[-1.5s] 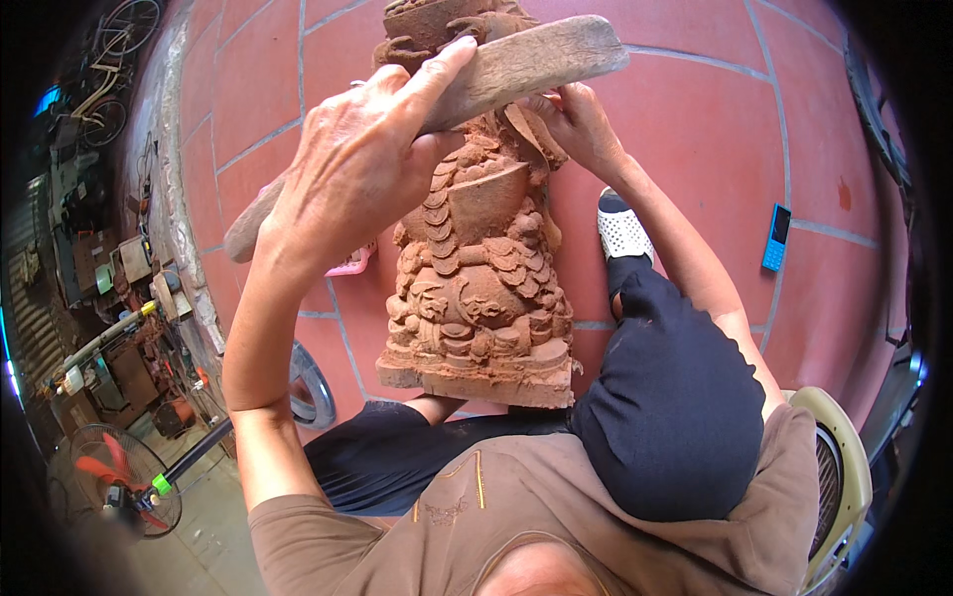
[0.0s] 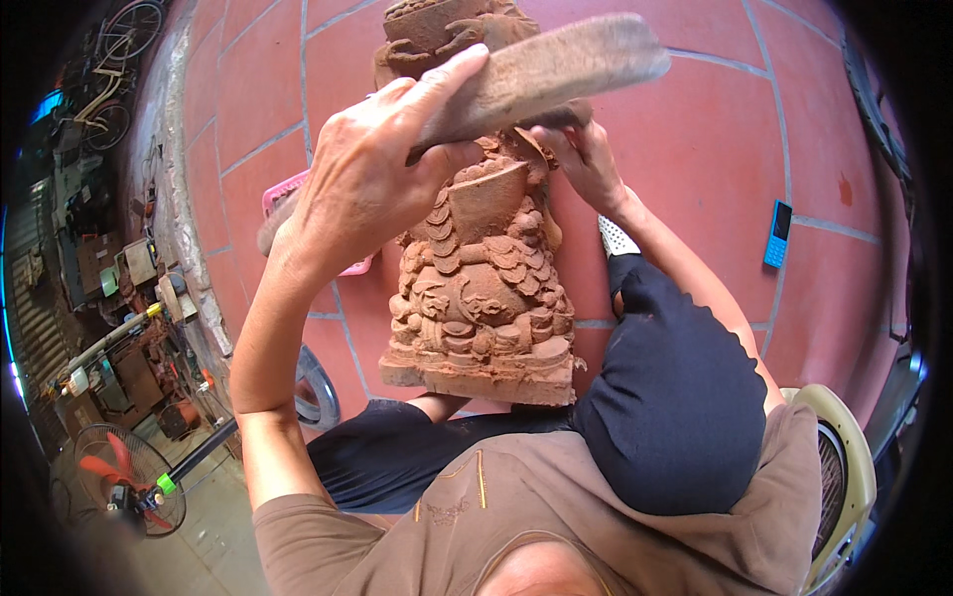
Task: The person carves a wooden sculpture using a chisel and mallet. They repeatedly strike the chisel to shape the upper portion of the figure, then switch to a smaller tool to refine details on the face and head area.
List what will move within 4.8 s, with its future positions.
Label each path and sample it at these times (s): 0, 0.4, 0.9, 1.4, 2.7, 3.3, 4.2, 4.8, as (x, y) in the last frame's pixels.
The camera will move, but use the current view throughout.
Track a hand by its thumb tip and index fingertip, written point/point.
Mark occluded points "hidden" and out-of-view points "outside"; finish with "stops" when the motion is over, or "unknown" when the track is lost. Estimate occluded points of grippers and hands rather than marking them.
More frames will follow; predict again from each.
long wooden mallet: (465, 104) (470, 132) (462, 116) (467, 145) (473, 132) (407, 130) (396, 226) (400, 230)
wooden-handled chisel: (554, 116) (552, 125) (550, 135) (559, 154) (561, 140) (558, 131) (549, 96) (554, 157)
left hand: (457, 151)/(474, 55) (456, 174)/(475, 84) (456, 161)/(477, 63) (460, 187)/(496, 93) (469, 182)/(490, 82) (400, 191)/(377, 120) (402, 252)/(381, 209) (408, 251)/(390, 209)
right hand: (534, 130)/(533, 110) (535, 124)/(538, 107) (543, 147)/(546, 123) (539, 145)/(541, 131) (543, 140)/(544, 118) (548, 147)/(546, 119) (516, 107)/(535, 83) (524, 150)/(532, 146)

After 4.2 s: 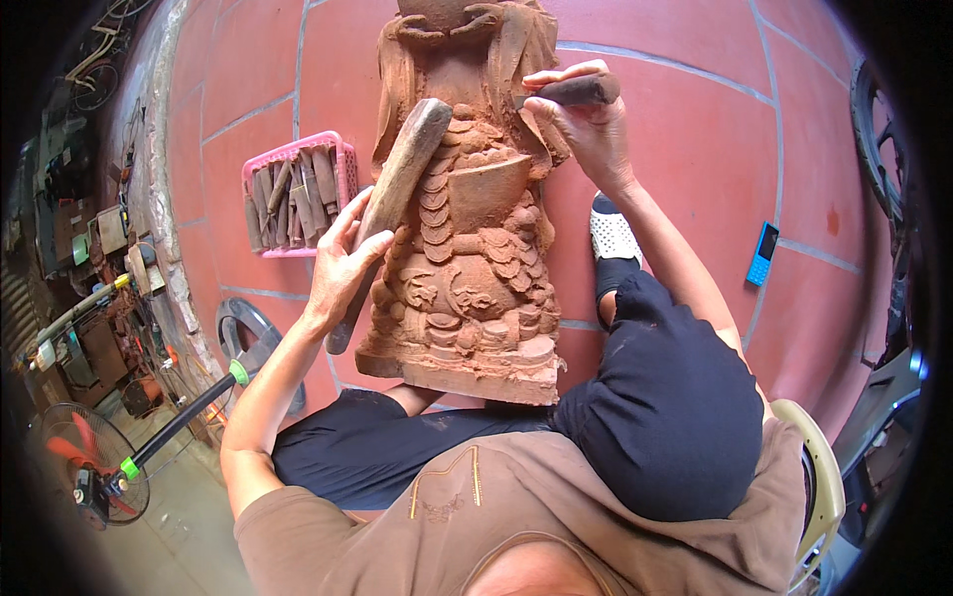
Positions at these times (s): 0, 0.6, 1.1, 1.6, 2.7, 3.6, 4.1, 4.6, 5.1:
wooden-handled chisel: (566, 92) (560, 154) (557, 151) (544, 46) (550, 55) (534, 113) (536, 77) (538, 53) (534, 67)
right hand: (529, 98)/(553, 77) (530, 143)/(539, 140) (524, 147)/(532, 145) (510, 41)/(519, 39) (503, 47)/(513, 52) (492, 103)/(503, 106) (495, 73)/(504, 76) (499, 43)/(510, 50) (492, 72)/(504, 78)

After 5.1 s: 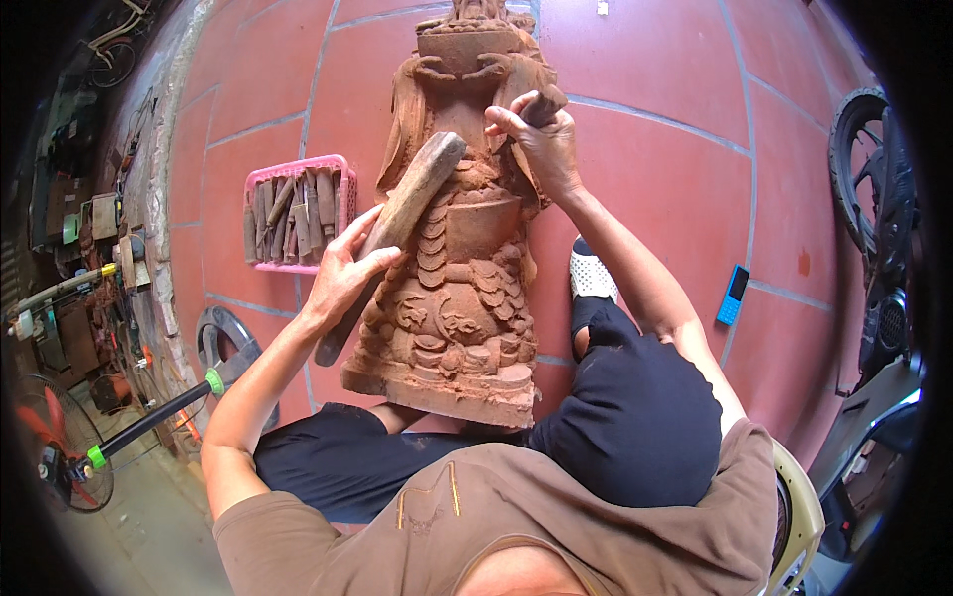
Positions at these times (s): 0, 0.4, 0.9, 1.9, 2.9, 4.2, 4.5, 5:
wooden-handled chisel: (530, 116) (549, 201) (524, 150) (560, 166) (581, 190) (570, 157) (580, 199) (577, 203)
right hand: (493, 118)/(503, 125) (512, 195)/(521, 195) (503, 153)/(506, 144) (529, 157)/(528, 159) (563, 174)/(560, 182) (567, 149)/(554, 149) (573, 186)/(562, 191) (572, 194)/(561, 194)

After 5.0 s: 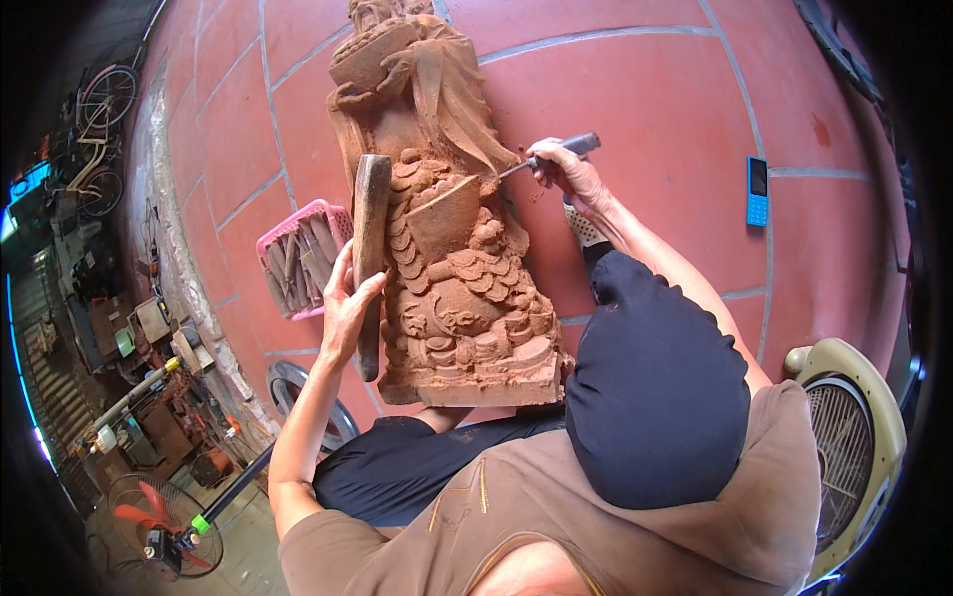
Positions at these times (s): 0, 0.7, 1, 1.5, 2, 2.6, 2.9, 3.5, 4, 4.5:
wooden-handled chisel: (551, 155) (538, 94) (545, 124) (537, 119) (530, 110) (536, 101) (527, 96) (528, 89) (523, 81) (531, 102)
left hand: (384, 275)/(361, 237) (391, 271)/(368, 240) (397, 270)/(366, 241) (399, 260)/(369, 237) stops
right hand: (540, 148)/(532, 153) (530, 80)/(521, 84) (535, 120)/(528, 123) (518, 114)/(510, 114) (513, 108)/(504, 104) (528, 92)/(515, 92) (513, 87)/(503, 85) (520, 76)/(505, 79) (508, 75)/(497, 74) (518, 89)/(507, 91)

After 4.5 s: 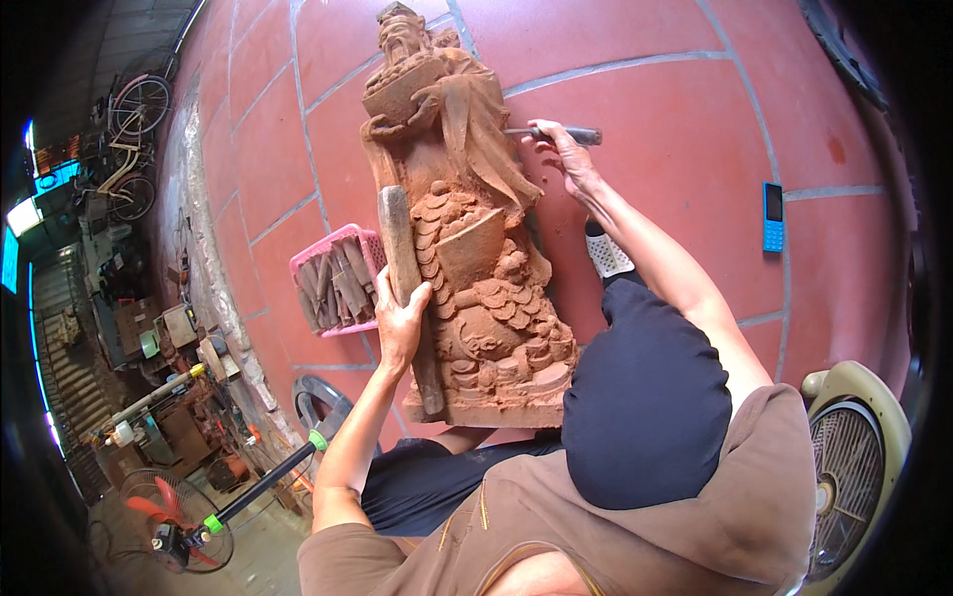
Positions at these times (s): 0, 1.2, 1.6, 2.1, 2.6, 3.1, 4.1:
wooden-handled chisel: (552, 134) (524, 84) (523, 77) (515, 71) (518, 82) (499, 12) (401, 46)
right hand: (540, 122)/(529, 123) (499, 85)/(491, 83) (500, 73)/(491, 79) (489, 69)/(483, 77) (491, 81)/(488, 90) (473, 30)/(478, 20) (393, 69)/(394, 41)

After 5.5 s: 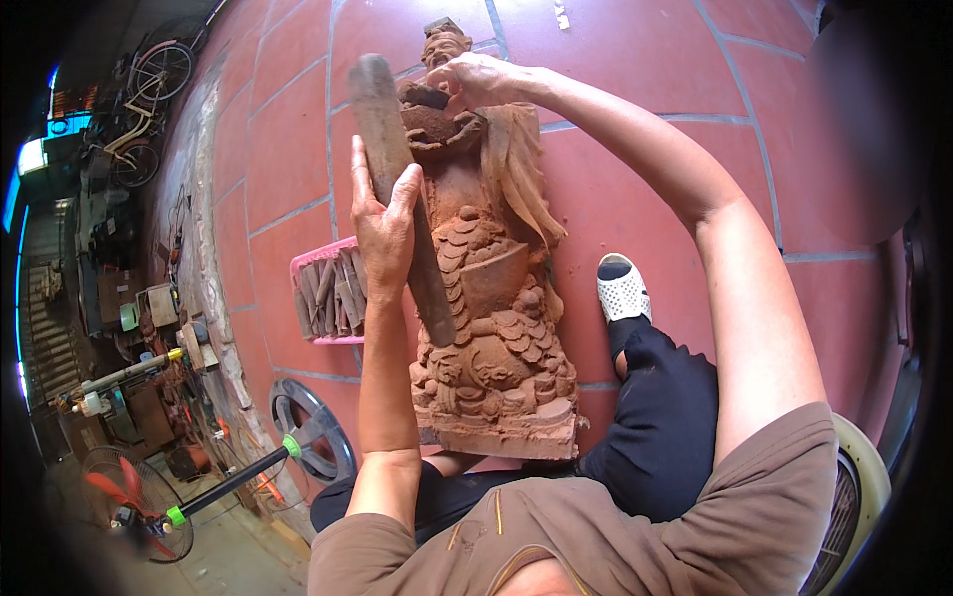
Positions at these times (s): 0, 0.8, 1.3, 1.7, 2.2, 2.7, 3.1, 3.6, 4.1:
long wooden mallet: (399, 182) (387, 185) (413, 188) (400, 193) (393, 192) (411, 196) (389, 199) (407, 196) (401, 211)
wooden-handled chisel: (432, 95) (436, 96) (444, 111) (437, 104) (436, 110) (439, 113) (438, 111) (439, 113) (449, 77)
left hand: (416, 167)/(361, 140) (400, 171)/(352, 146) (432, 176)/(374, 137) (419, 181)/(366, 151) (412, 183)/(354, 156) (433, 190)/(374, 156) (406, 190)/(347, 167) (439, 189)/(375, 156) (416, 205)/(368, 175)
right hand: (446, 119)/(423, 86) (447, 122)/(425, 83) (449, 128)/(432, 99) (453, 122)/(440, 96) (452, 127)/(430, 106) (449, 132)/(425, 103) (453, 127)/(430, 102) (454, 134)/(431, 107) (435, 96)/(440, 68)

